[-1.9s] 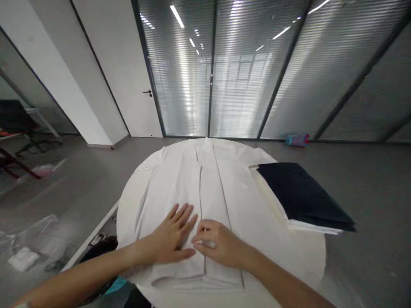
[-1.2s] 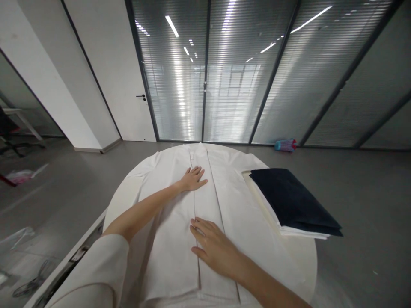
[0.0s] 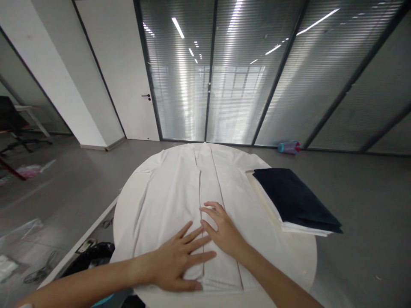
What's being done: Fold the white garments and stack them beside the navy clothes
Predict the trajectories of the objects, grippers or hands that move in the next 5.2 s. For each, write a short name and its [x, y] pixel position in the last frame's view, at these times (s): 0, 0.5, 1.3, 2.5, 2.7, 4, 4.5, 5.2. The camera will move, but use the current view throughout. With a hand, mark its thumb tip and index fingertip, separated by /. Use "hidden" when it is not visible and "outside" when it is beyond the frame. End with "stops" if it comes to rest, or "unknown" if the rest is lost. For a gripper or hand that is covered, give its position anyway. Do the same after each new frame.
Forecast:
white shirt: [194, 204] [195, 206] stops
left hand: [198, 290]/[216, 253] [205, 303]/[220, 262] [153, 288]/[168, 283] [193, 307]/[214, 271] [194, 306]/[214, 270] [191, 288]/[208, 277] outside/[218, 263] [221, 272]/[231, 252]
right hand: [203, 220]/[198, 210] [200, 228]/[196, 215] [236, 285]/[222, 278] [235, 288]/[224, 280] [237, 286]/[225, 281] [246, 274]/[227, 265] [239, 269]/[229, 259] [215, 216]/[210, 215]

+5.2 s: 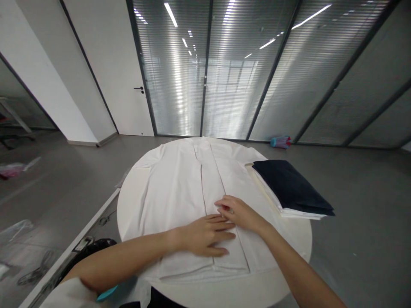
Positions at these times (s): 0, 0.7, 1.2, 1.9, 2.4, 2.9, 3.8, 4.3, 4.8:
white shirt: [200, 200] [200, 198] [200, 199] [201, 198] [200, 198] [202, 196] [202, 200] [203, 198] [201, 181]
left hand: [229, 256]/[236, 238] [223, 267]/[235, 240] [230, 281]/[243, 252] [185, 256]/[197, 223] [185, 217]/[190, 199] [193, 201]/[193, 187] [156, 248]/[180, 248] [164, 254]/[187, 247] [183, 175]/[184, 185]
right hand: [219, 206]/[214, 205] [226, 202]/[224, 204] [224, 202]/[234, 212] [214, 214]/[212, 213] [200, 252]/[190, 222] [204, 237]/[197, 217] [246, 251]/[233, 244] [243, 239]/[234, 241] [223, 181]/[223, 188]

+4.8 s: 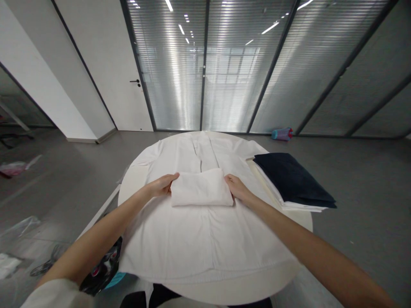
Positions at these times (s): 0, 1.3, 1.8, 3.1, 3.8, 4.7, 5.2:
left hand: [183, 171]/[184, 181] [180, 189]/[174, 195] [179, 192]/[172, 185] [198, 193]/[201, 179] [198, 142]/[196, 140] [196, 143]/[200, 142] [188, 141]/[184, 143]
right hand: [224, 176]/[224, 183] [227, 188]/[229, 194] [229, 194]/[226, 185] [206, 185]/[203, 176] [212, 183]/[209, 179] [221, 168]/[225, 159] [228, 158]/[227, 159]

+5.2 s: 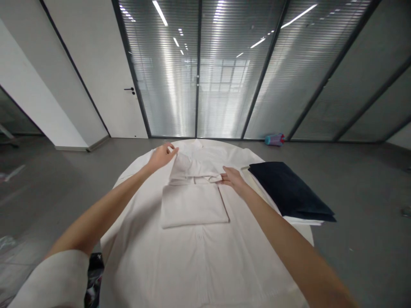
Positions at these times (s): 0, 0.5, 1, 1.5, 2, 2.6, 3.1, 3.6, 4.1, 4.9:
white shirt: [195, 188] [193, 188] [193, 190] [194, 187] [194, 188] [194, 189] [194, 190] [193, 185] [196, 202] [194, 202]
right hand: [222, 168]/[221, 169] [206, 159]/[205, 158] [203, 161]/[200, 155] [205, 169]/[206, 160] [205, 170]/[204, 166] [192, 162]/[190, 157] [201, 163]/[202, 160] [207, 152]/[205, 150] [222, 214]/[218, 215] [207, 215]/[197, 205]

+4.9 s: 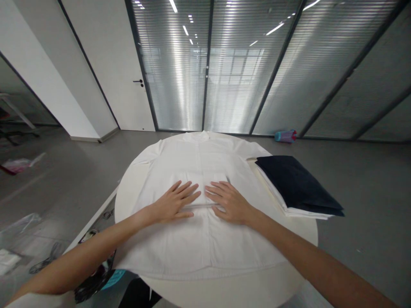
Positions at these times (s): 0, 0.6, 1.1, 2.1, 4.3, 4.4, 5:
white shirt: [200, 190] [200, 190] [199, 190] [303, 181] stops
white shirt: [202, 229] [202, 229] [202, 229] [202, 229] hidden hidden [203, 200]
left hand: [194, 213]/[202, 194] [194, 191]/[192, 175] unknown
right hand: [212, 202]/[203, 193] [205, 186]/[206, 172] [217, 178]/[222, 173] [326, 191]/[329, 186] [213, 178]/[211, 174] [213, 176]/[211, 172] [242, 157]/[238, 163]

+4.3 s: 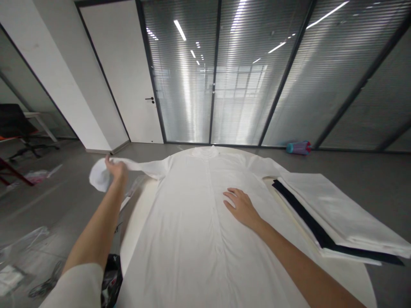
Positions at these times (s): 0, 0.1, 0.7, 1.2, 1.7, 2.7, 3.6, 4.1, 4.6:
right hand: [226, 201]/[223, 195] [227, 199]/[224, 193] [259, 178]/[254, 184] [251, 187]/[250, 186] [259, 196]/[252, 187] [258, 199]/[258, 198] [248, 170]/[249, 168] [260, 178]/[258, 180] [266, 205]/[263, 202]

